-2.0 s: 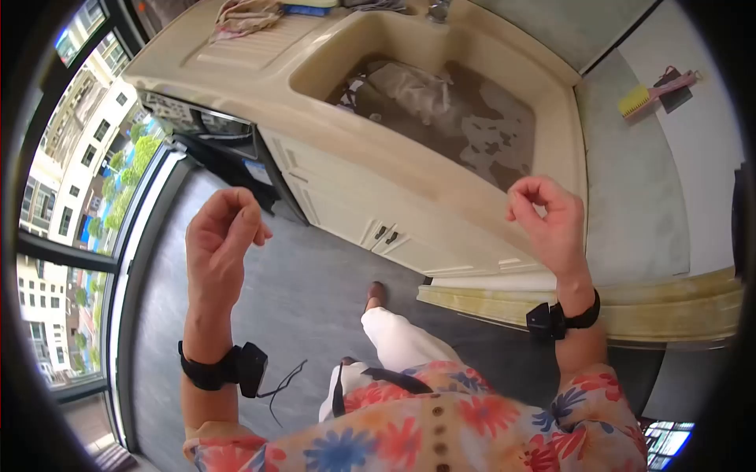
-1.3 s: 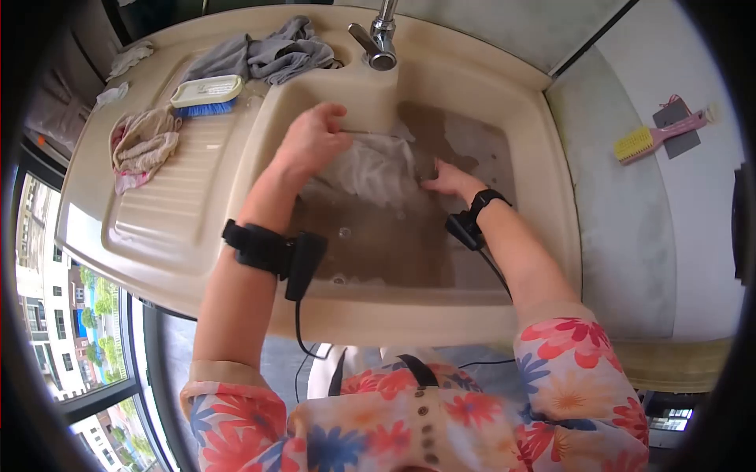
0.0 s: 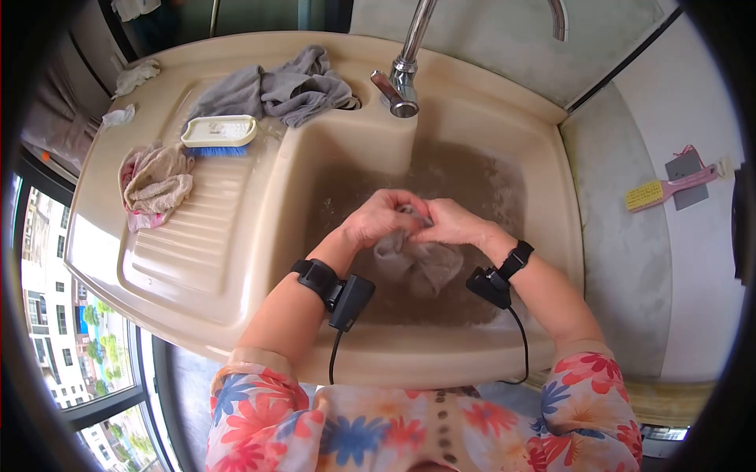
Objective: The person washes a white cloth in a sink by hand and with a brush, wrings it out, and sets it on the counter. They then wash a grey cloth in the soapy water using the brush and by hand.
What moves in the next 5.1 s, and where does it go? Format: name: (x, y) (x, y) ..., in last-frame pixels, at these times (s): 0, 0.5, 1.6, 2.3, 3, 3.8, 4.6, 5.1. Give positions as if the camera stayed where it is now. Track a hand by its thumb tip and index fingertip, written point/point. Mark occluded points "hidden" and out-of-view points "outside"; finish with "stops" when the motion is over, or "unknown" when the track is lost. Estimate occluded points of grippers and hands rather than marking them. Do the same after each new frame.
white cloth: (416, 254) (527, 180) (434, 231) (434, 231) (424, 216) (433, 239) (453, 238) (444, 228)
white scrub brush with blue bristles: (219, 135) (219, 135) (217, 129) (428, 227) (398, 232) (480, 223) (428, 249) (490, 227)
left hand: (419, 224)/(426, 211) (429, 273)/(427, 259) (246, 148)/(252, 119) (438, 280)/(452, 270) (377, 224)/(378, 227) (396, 240)/(392, 235) (401, 241)/(397, 240) (383, 247)/(373, 231)
right hand: (417, 238)/(414, 223) (587, 116)/(577, 109) (481, 229)/(476, 217) (427, 228)/(424, 222) (399, 247)/(406, 213) (474, 220)/(478, 200) (430, 253)/(431, 226) (482, 226)/(488, 210)

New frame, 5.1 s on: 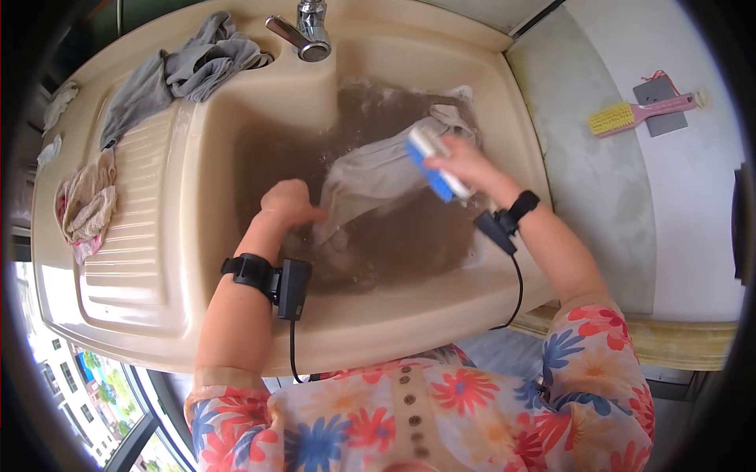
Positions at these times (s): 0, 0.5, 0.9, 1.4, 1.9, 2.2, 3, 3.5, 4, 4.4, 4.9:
white cloth: (378, 175) (364, 187) (370, 178) (376, 178) (368, 179) (386, 159) (367, 168) (354, 165) (366, 157) (388, 168) (363, 175)
white scrub brush with blue bristles: (437, 165) (431, 185) (456, 167) (423, 126) (432, 156) (338, 191) (447, 164) (420, 178) (446, 208) (445, 136) (443, 170)
left hand: (320, 208)/(308, 193) (327, 163)/(330, 165) (315, 207)/(314, 191) (296, 190)/(298, 182) (306, 168)/(306, 166) (308, 204)/(301, 199) (297, 161)/(304, 165) (269, 145)/(276, 147) (288, 215)/(291, 186) (308, 185)/(293, 176) (301, 172)/(302, 169)
right hand: (427, 165)/(433, 148) (427, 195)/(414, 168) (456, 180)/(432, 148) (413, 133)/(418, 104) (429, 153)/(432, 130) (333, 208)/(328, 168) (432, 162)/(436, 133) (421, 180)/(417, 150) (443, 221)/(434, 195) (436, 139)/(443, 121) (432, 164)/(431, 149)

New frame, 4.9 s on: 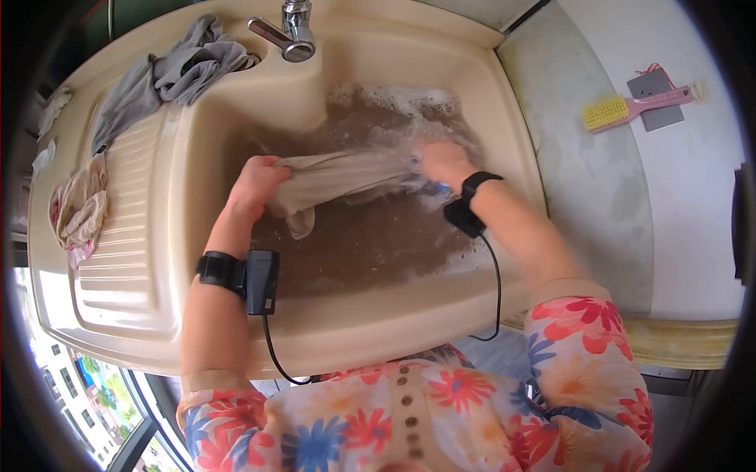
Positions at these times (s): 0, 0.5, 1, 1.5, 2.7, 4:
white cloth: (348, 175) (344, 173) (345, 184) (336, 189) (373, 127) (366, 171)
white scrub brush with blue bristles: (433, 169) (407, 171) (387, 173) (365, 182) (323, 166) (422, 162)
left hand: (288, 173)/(290, 170) (286, 171)/(290, 171) (291, 176)/(295, 178) (283, 177)/(282, 176) (289, 215)/(283, 185) (310, 212)/(301, 169)
right hand: (422, 163)/(421, 148) (401, 172)/(399, 154) (388, 179)/(382, 156) (364, 195)/(357, 163) (313, 165)/(331, 128) (410, 149)/(420, 127)

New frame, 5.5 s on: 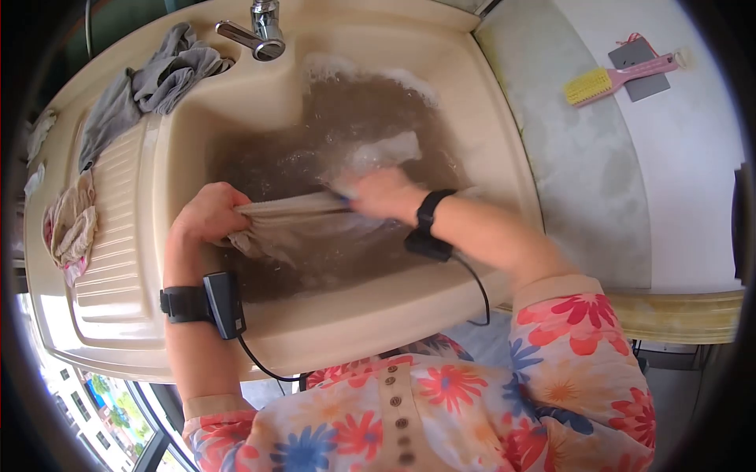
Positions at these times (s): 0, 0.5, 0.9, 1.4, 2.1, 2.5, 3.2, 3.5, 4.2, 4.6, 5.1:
white cloth: (319, 215) (332, 196) (338, 189) (328, 189) (328, 188) (313, 203) (342, 181) (326, 187) (332, 185) (311, 185) (337, 184)
white scrub brush with blue bristles: (352, 192) (392, 171) (386, 123) (388, 163) (408, 144) (363, 171) (373, 54) (297, 11) stops
left hand: (242, 226)/(248, 214) (252, 219)/(270, 196) (272, 217)/(268, 193) (262, 216)/(263, 208) (252, 219)/(256, 208) (247, 222)/(245, 211) (253, 223)/(253, 216) (240, 224)/(240, 224) (299, 172)/(307, 168) (291, 161)/(301, 162) (302, 148)/(311, 150)
right hand: (358, 202)/(351, 178) (385, 176)/(386, 158) (376, 125)/(392, 104) (367, 159)/(371, 144) (398, 140)/(409, 120) (363, 182)/(366, 161) (367, 62)/(368, 26) (305, 20)/outside (367, 157)/(360, 152) (296, 164)/(311, 170) (348, 154)/(344, 144)

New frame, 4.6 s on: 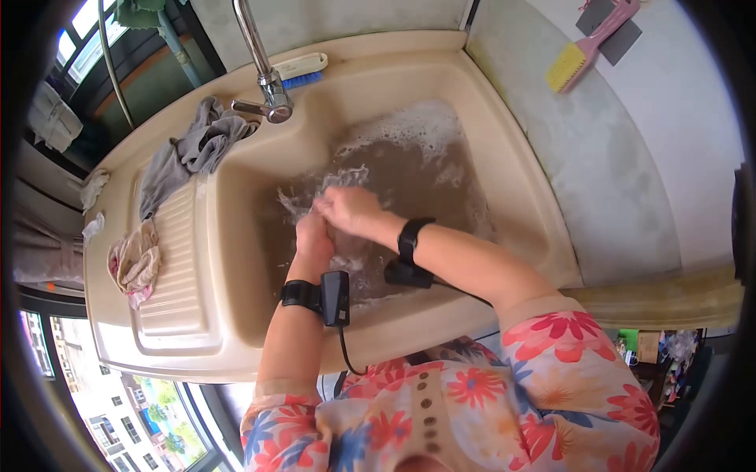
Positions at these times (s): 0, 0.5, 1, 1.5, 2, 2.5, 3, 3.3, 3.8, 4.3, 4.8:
white cloth: (337, 218) (358, 214) (355, 214) (392, 204) (364, 215) (366, 220) (359, 212) (370, 214) (365, 210) (366, 215) (328, 144)
left hand: (319, 200)/(329, 200) (326, 188)/(334, 189) (329, 183)/(343, 184) (333, 197)/(316, 175) (339, 208)/(338, 203) (330, 203)/(317, 197) (339, 203)/(343, 197) (330, 207)/(325, 200) (324, 208)/(325, 202) (326, 191)/(321, 183) outside
right hand: (317, 203)/(333, 205) (359, 188)/(357, 180) (343, 181)/(348, 185) (428, 173)/(430, 165) (390, 204)/(380, 192) (382, 179)/(391, 178) (362, 194)/(364, 187) (392, 191)/(397, 187) (362, 184)/(362, 186) (358, 172)/(369, 181) (369, 246)/(331, 224)

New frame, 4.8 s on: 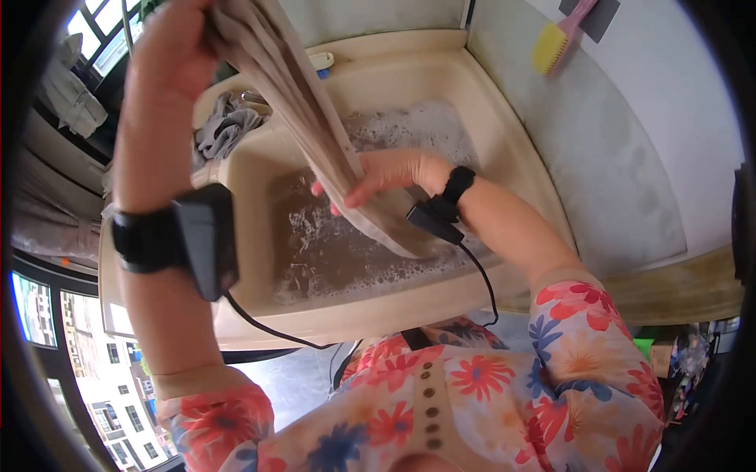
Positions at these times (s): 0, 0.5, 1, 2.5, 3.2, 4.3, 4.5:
white cloth: (310, 118) (346, 190) (326, 178) (343, 192) (307, 195) (323, 191) (361, 184)
left hand: outside (278, 191)/(281, 191) (307, 172)/(331, 179) (317, 187)/(323, 186) (309, 185)/(321, 175) (318, 185)/(328, 178) (320, 187)/(323, 178)
right hand: (348, 213)/(319, 196) (392, 183)/(395, 176) (327, 177)/(308, 167) (351, 165)/(360, 168) (301, 189)/(295, 181) (326, 183)/(318, 173) (393, 158)/(395, 153)

